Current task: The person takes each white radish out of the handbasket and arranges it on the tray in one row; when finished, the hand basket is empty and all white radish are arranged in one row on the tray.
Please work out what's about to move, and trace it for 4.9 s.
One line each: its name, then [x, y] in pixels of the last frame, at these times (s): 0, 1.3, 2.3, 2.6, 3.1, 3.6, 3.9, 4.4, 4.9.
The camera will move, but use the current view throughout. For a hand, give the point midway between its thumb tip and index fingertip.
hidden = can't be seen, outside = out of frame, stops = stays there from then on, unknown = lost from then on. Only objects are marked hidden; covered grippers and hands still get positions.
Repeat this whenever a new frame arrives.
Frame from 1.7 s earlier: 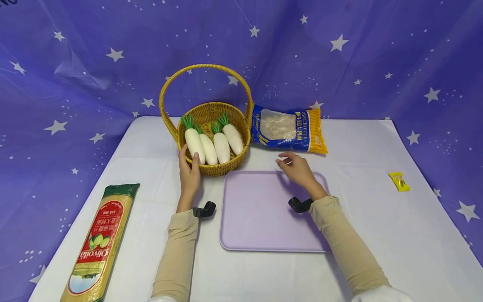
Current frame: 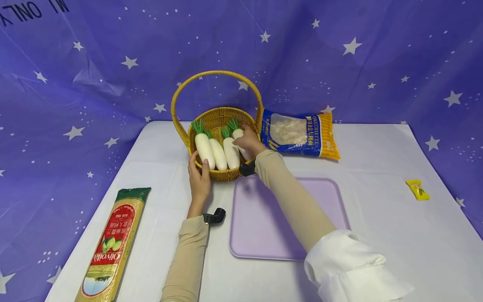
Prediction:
white radish with green top: [240, 138] [234, 138] [253, 184] [251, 215] [239, 220] stops
right hand: [237, 132] [234, 131] [259, 179] [254, 211] [240, 216] [239, 218] [242, 219] [258, 184] [242, 133]

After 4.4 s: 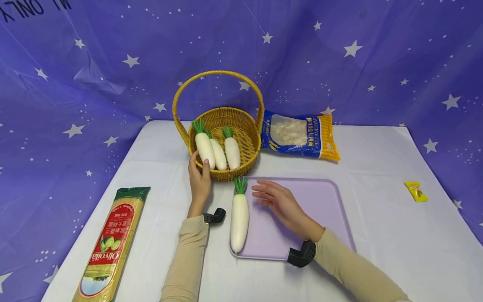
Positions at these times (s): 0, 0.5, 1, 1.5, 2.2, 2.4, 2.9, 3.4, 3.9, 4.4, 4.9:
white radish with green top: [232, 151] [232, 151] [232, 151] [232, 150] [229, 151] [225, 148] [228, 143] [262, 186] [273, 218] stops
right hand: [259, 184] [243, 133] [232, 131] [233, 143] [221, 145] [219, 143] [226, 140] [258, 189] [266, 221] [263, 217] [264, 217]

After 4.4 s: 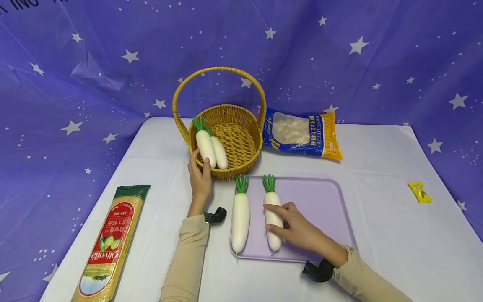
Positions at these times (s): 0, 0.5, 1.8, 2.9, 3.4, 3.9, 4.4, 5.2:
white radish with green top: [272, 219] [273, 219] [280, 228] stops
white radish with green top: [220, 152] [220, 152] [220, 152] [219, 152] [219, 152] [220, 150] [215, 145] [285, 184]
right hand: [264, 217] [265, 217] [248, 152] [226, 145] [218, 146] [215, 145] [213, 142] [283, 186]

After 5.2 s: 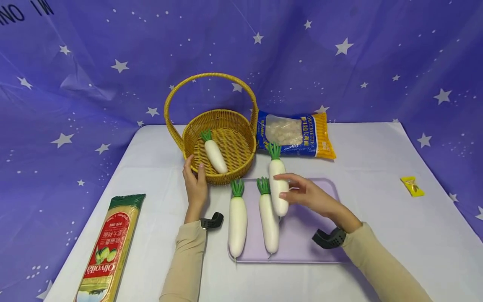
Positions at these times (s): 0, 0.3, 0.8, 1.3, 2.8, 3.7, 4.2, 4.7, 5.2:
white radish with green top: [279, 185] [300, 206] [306, 225] stops
white radish with green top: [215, 155] [215, 155] [215, 155] [215, 155] [215, 155] [214, 156] [211, 153] [211, 143] [261, 152]
right hand: [277, 187] [295, 210] [300, 228] [300, 224] [221, 131] [211, 154] [208, 154] [212, 143] [262, 157]

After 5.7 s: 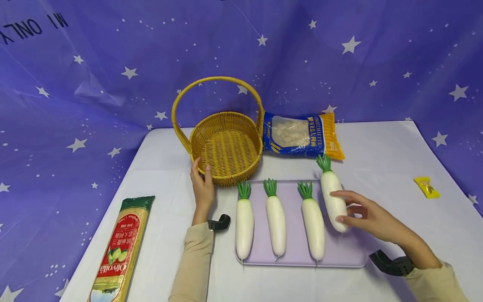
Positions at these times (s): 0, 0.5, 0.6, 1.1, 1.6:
white radish with green top: [334, 199] [352, 225] stops
right hand: [335, 207] [349, 231] [348, 232] [344, 234] [343, 229]

